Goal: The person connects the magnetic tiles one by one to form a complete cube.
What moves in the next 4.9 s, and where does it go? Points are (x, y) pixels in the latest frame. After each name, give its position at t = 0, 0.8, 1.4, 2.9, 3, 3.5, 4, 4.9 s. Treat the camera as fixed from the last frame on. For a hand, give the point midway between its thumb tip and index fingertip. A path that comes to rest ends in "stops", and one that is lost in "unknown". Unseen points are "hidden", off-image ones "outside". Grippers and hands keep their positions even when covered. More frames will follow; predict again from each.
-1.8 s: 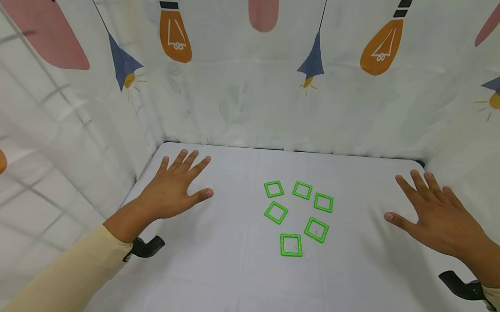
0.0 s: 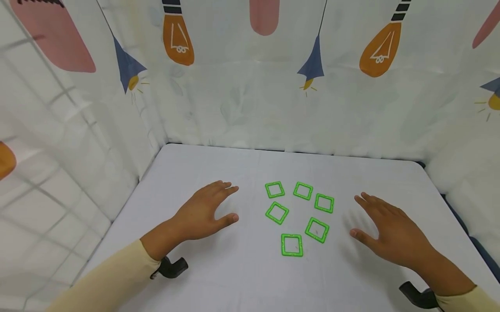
left hand: (229, 204) (243, 219) (250, 229) (263, 246) (264, 247) (267, 248) stops
right hand: (349, 217) (335, 225) (327, 230) (302, 244) (300, 245) (295, 249) (293, 250) (286, 255)

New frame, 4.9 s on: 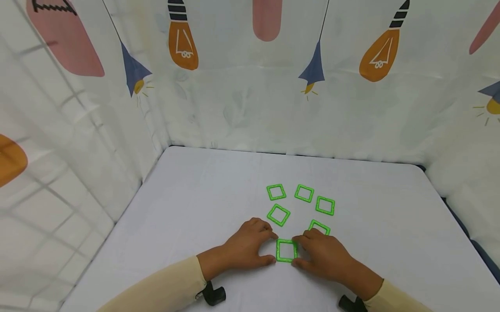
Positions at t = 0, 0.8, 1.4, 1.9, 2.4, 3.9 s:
right hand: (287, 257) (282, 258) (290, 255) (302, 246) (313, 239) (319, 238)

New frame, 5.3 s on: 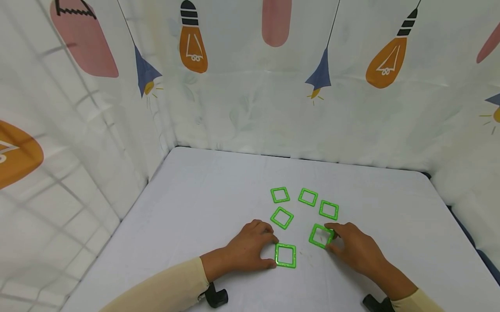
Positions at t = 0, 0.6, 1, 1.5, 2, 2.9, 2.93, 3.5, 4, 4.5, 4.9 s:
green square magnetic tile: (321, 236) (319, 236) (316, 234) (310, 233) (304, 234) (295, 236) (295, 236) (290, 237) stops
right hand: (321, 241) (321, 237) (317, 236) (311, 236) (305, 237) (296, 238) (295, 238) (290, 239) stops

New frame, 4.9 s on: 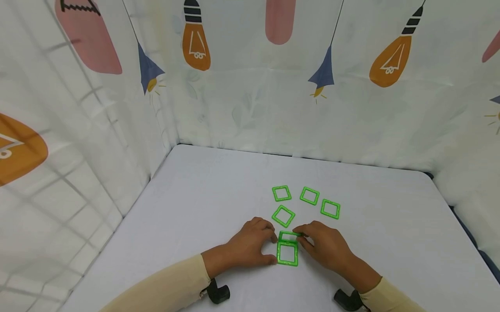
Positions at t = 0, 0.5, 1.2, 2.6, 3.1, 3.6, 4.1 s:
right hand: (289, 240) (288, 240) (284, 238) (286, 221) stops

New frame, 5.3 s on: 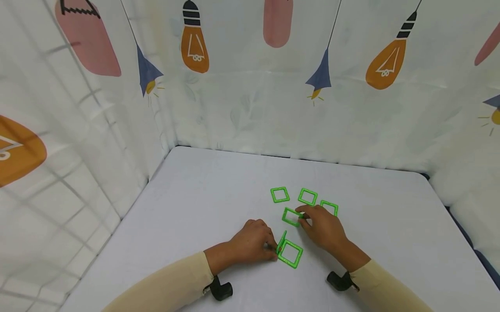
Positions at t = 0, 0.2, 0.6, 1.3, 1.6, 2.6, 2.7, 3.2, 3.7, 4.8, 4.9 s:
green square magnetic tile: (292, 218) (295, 219) (298, 222) (298, 226) (298, 228) (297, 232) (296, 234) (295, 237) stops
right hand: (291, 220) (294, 221) (298, 225) (299, 231) (298, 232) (297, 238) (297, 239) stops

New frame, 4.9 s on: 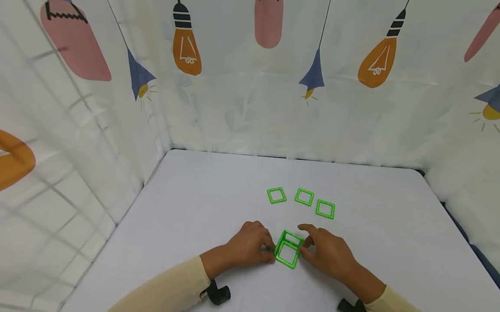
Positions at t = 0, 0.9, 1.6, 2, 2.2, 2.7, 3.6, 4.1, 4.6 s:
green square magnetic tile: (280, 244) (278, 244) (278, 249) (280, 254) stops
green square magnetic tile: (292, 239) (288, 236) (284, 236) (281, 239) stops
right hand: (293, 243) (289, 242) (289, 237) (286, 235) (284, 235) (283, 233) (299, 225) (316, 213) (323, 209)

